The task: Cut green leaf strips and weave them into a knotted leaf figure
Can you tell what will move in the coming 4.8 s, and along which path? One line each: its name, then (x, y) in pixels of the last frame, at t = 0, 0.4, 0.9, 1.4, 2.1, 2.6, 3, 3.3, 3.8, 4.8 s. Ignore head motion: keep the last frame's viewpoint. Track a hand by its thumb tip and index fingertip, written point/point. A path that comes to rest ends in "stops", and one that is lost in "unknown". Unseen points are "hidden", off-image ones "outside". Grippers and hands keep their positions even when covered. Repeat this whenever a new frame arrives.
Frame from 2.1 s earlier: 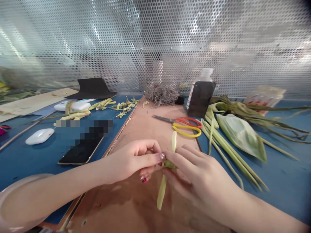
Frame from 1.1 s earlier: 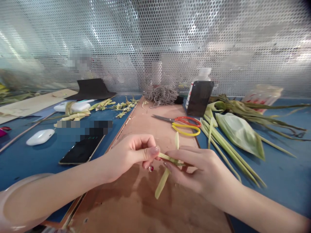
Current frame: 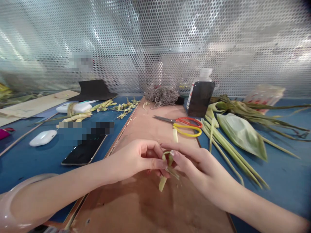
woven green leaf strip knot: (170, 160) (170, 155) (166, 156) (162, 148) (157, 149) (158, 146) (161, 155) (164, 159) (161, 162) (166, 156)
left hand: (170, 164)/(164, 164) (168, 162)/(162, 162) (169, 163)/(165, 156) (166, 152)/(170, 142) (167, 152)/(166, 151) (163, 144)/(162, 146) (167, 162)/(168, 165) (166, 155)/(169, 165) (164, 146)/(169, 163) (163, 160)/(176, 163)
right hand: (172, 155)/(159, 149) (173, 177)/(161, 137) (161, 175)/(160, 134) (170, 151)/(170, 143) (169, 149)/(170, 164) (171, 155)/(166, 149) (166, 154)/(172, 161) (167, 152)/(167, 140) (174, 160)/(159, 157) (175, 161)/(171, 170)

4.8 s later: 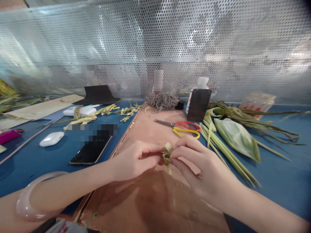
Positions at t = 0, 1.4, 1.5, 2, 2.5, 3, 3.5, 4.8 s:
woven green leaf strip knot: (167, 155) (169, 152) (169, 154) (167, 160) (167, 157) (164, 152) (160, 147) (156, 138)
left hand: (165, 159)/(176, 162) (162, 156)/(166, 155) (161, 157)/(166, 156) (163, 157)/(166, 158) (163, 152)/(162, 156) (158, 142)/(158, 147) (151, 138)/(152, 143) (146, 129)/(146, 135)
right hand: (175, 159)/(172, 167) (173, 156)/(167, 142) (172, 158)/(165, 144) (168, 163)/(162, 156) (171, 157)/(160, 147) (169, 162)/(159, 137) (166, 162)/(160, 134) (165, 162)/(162, 125)

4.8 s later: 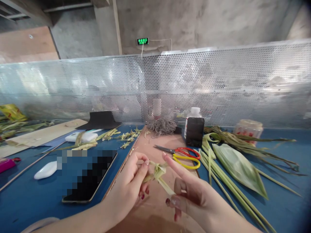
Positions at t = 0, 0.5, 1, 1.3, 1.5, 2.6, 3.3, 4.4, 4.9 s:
woven green leaf strip knot: (158, 172) (160, 181) (154, 175) (154, 175) (157, 177) (163, 191) (165, 189) (165, 189) (161, 187)
left hand: (149, 161)/(148, 167) (157, 170)/(157, 187) (148, 164)/(149, 176) (150, 164)/(150, 174) (153, 166)/(154, 177) (158, 178)/(157, 192) (158, 177)/(156, 181) (160, 175)/(158, 184) (156, 171)/(155, 180)
right hand: (169, 202)/(164, 157) (168, 219)/(159, 163) (170, 205)/(165, 161) (168, 200)/(162, 164) (166, 195)/(161, 165) (176, 181)/(168, 178) (163, 204)/(157, 168) (171, 190)/(160, 177) (167, 196)/(160, 165)

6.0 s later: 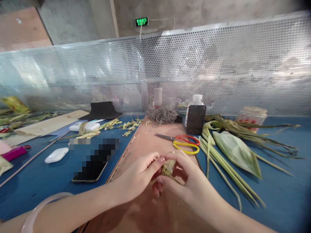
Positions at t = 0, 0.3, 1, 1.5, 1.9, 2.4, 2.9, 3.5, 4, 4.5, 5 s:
woven green leaf strip knot: (167, 170) (167, 169) (169, 168) (165, 167) (169, 165) (168, 163) (164, 165) (162, 169) (160, 160) (162, 158) (161, 163)
left hand: (164, 158)/(163, 172) (164, 157)/(164, 173) (161, 154)/(157, 171) (161, 157)/(158, 172) (168, 171)/(167, 184) (167, 169)/(170, 171) (170, 169)/(170, 164) (169, 172)/(166, 173) (165, 161)/(163, 161) (166, 161)/(163, 155) (167, 165)/(164, 162)
right hand: (162, 176)/(160, 164) (165, 171)/(166, 171) (167, 172)/(170, 170) (171, 171)/(162, 161) (172, 167)/(163, 156) (174, 164)/(166, 151) (176, 166)/(167, 161) (181, 162)/(173, 166) (186, 151)/(180, 149) (169, 172)/(173, 181) (169, 181)/(180, 197)

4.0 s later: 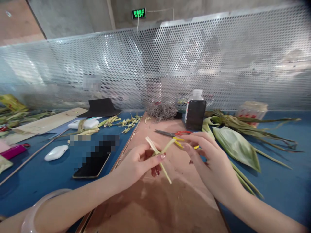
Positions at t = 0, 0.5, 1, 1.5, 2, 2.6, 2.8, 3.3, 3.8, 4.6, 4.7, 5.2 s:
woven green leaf strip knot: (159, 155) (161, 154) (161, 158) (160, 157) (167, 162) (174, 163) (175, 162) (168, 161) (166, 172) (168, 172) (168, 165) (167, 158)
left hand: (165, 156)/(163, 156) (165, 156)/(162, 151) (166, 160)/(163, 157) (166, 159)/(162, 156) (164, 164)/(163, 138) (165, 165)/(153, 131) (164, 165)/(154, 132) (160, 162)/(169, 157) (171, 174)/(167, 175) (175, 178)/(170, 180) (172, 172)/(174, 164) (169, 164)/(170, 159)
right hand: (186, 146)/(179, 144) (169, 167)/(173, 176) (169, 176)/(179, 191) (169, 181)/(179, 197) (172, 171)/(162, 147) (167, 165)/(164, 165) (168, 163)/(166, 165) (178, 149)/(172, 151) (168, 164)/(169, 170) (172, 159)/(173, 168) (174, 153)/(173, 160) (178, 150)/(176, 153)

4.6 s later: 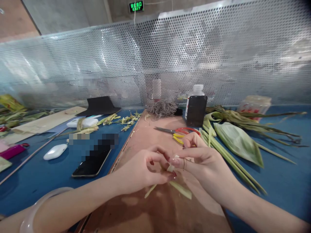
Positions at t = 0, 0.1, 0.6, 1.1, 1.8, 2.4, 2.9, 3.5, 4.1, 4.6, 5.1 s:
woven green leaf strip knot: (168, 170) (168, 162) (167, 156) (164, 157) (167, 157) (171, 161) (169, 162) (170, 156) (169, 156) (165, 156) (163, 163)
left hand: (175, 176)/(170, 178) (172, 170)/(174, 161) (169, 162)/(170, 156) (167, 164)/(165, 155) (161, 155)/(165, 147) (167, 157)/(162, 143) (165, 153)/(160, 142) (173, 169)/(169, 144) (167, 163)/(172, 159) (163, 162)/(167, 158) (168, 162)/(169, 167)
right hand: (172, 156)/(174, 166) (174, 150)/(173, 158) (178, 147)/(176, 150) (171, 157)/(169, 157) (169, 163)/(163, 152) (168, 164)/(163, 162) (170, 163)/(168, 164) (166, 157)/(163, 156) (168, 161)/(163, 153) (172, 162)/(162, 145) (171, 171)/(156, 145)

